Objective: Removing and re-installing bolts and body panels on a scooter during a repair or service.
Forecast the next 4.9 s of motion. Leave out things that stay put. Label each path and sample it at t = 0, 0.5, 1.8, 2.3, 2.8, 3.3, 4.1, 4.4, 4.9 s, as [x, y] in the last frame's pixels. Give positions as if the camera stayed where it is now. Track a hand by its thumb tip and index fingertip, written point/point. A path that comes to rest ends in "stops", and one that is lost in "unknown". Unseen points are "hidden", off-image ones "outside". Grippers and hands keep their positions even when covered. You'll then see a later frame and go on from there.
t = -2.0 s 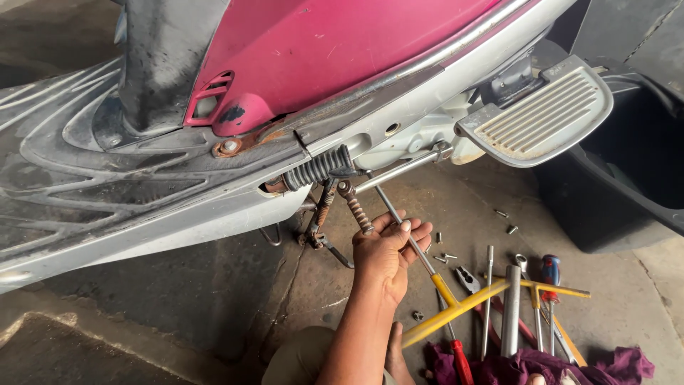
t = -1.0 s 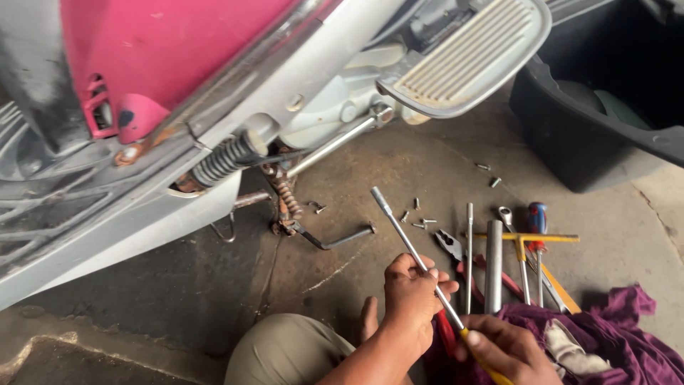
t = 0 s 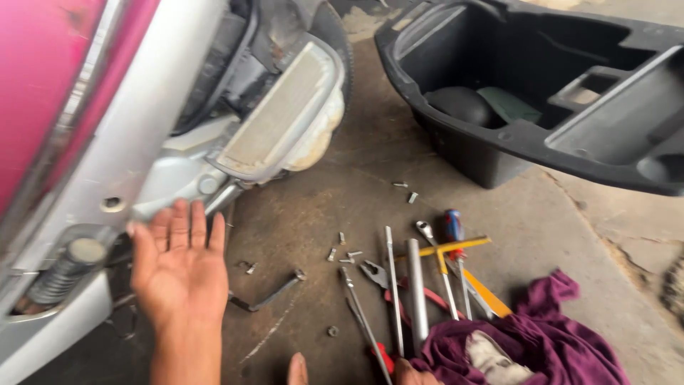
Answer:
left hand: [147, 228]/[164, 212] [213, 209]/[198, 215] [149, 195]/[9, 140] [124, 212]/[40, 149] [146, 211]/[88, 151] [209, 193]/[145, 152] [192, 140]/[148, 158] [178, 138]/[155, 156] [179, 141]/[167, 157]

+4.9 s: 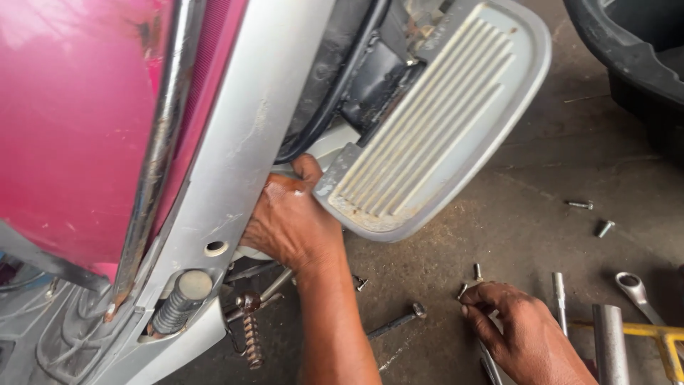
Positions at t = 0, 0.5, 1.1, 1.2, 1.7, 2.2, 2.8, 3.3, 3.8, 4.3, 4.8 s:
metal kick-start lever with ribbed pedal: [274, 287] [274, 287] [274, 287] [274, 287] [274, 287] [274, 287] [274, 287] [274, 287] [274, 287] [317, 269] [334, 283]
left hand: [293, 166]/[281, 185] [297, 164]/[280, 185] [315, 187]/[255, 171] [319, 208]/[259, 171] [369, 244]/[351, 219] [287, 249]/[284, 238] [247, 257]/[258, 250] [233, 251]/[242, 230] [228, 252]/[232, 237] [231, 258]/[231, 246] [240, 288]/[251, 296]
right hand: [467, 314]/[466, 303] [462, 318]/[463, 307] [463, 302]/[468, 293] [464, 298]/[469, 288] [476, 292]/[477, 279] [482, 310]/[490, 293] [435, 345]/[435, 323] [435, 342]/[436, 323] [454, 338]/[455, 327] [481, 335]/[483, 329] [495, 319]/[495, 311]

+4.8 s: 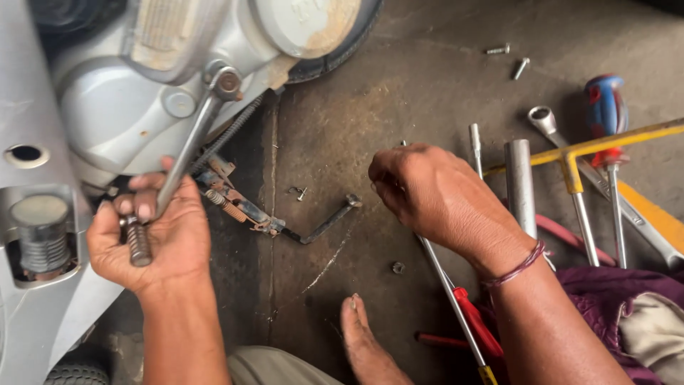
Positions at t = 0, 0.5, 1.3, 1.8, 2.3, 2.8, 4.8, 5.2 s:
metal kick-start lever with ribbed pedal: [180, 166] [187, 184] [68, 191] outside stops
left hand: [111, 199]/[122, 205] [113, 215]/[121, 235] unknown
right hand: [381, 186]/[384, 180] [405, 181]/[411, 176] [406, 161]/[408, 155] [411, 163]/[409, 152] [347, 148]/[366, 80] [271, 222]/[269, 199] outside outside

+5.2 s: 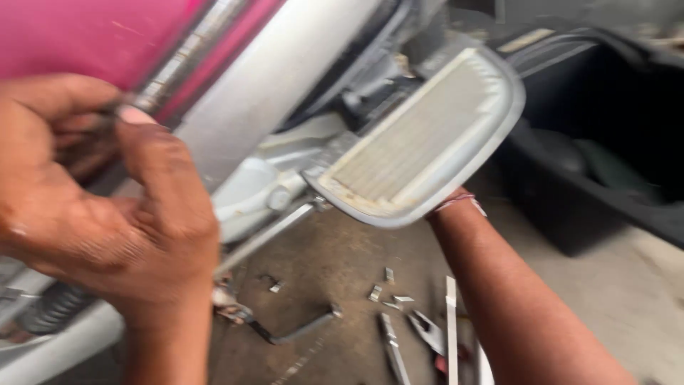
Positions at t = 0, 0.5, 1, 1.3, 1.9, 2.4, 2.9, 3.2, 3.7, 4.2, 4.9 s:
yellow T-handle socket wrench: [395, 355] [395, 355] [395, 355] outside [519, 304] [476, 263] [519, 256] [533, 253] [538, 278] [524, 276] [525, 267]
left hand: [116, 153]/[109, 120] [165, 161]/[181, 136] [312, 166]/[306, 126] [316, 159]/[319, 116] [325, 172]/[317, 98] [317, 172]/[311, 104] [372, 228]/[339, 180] outside/[576, 267] outside/[579, 319] outside/[612, 375] [682, 362]/[664, 314]
right hand: [368, 153]/[363, 136] outside outside outside/[657, 383] [564, 318]/[537, 292] [521, 279]/[490, 258] [588, 266]/[534, 262] [607, 255]/[529, 276] outside outside outside

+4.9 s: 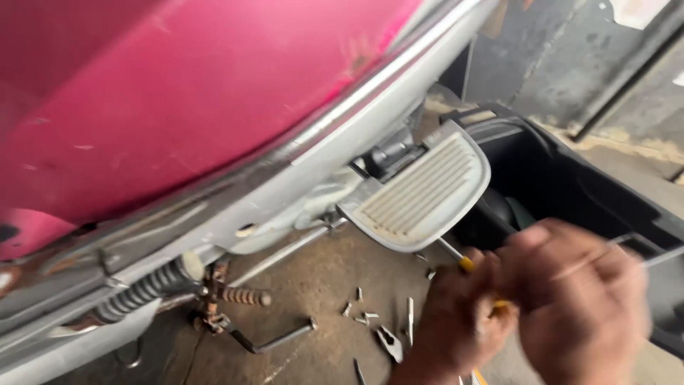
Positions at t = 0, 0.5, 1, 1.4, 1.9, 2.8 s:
yellow T-handle socket wrench: [451, 250] [451, 258] [453, 261] [449, 251] [444, 256] [433, 248]
left hand: [515, 294]/[509, 271] [442, 243]/[442, 231] [443, 244]/[446, 227] [449, 243]/[447, 229] [438, 239]/[444, 227] [433, 243]/[436, 229]
right hand: [528, 242]/[521, 268] [524, 304]/[518, 300] [507, 341]/[503, 341] [477, 308]/[459, 311] [497, 366]/outside outside

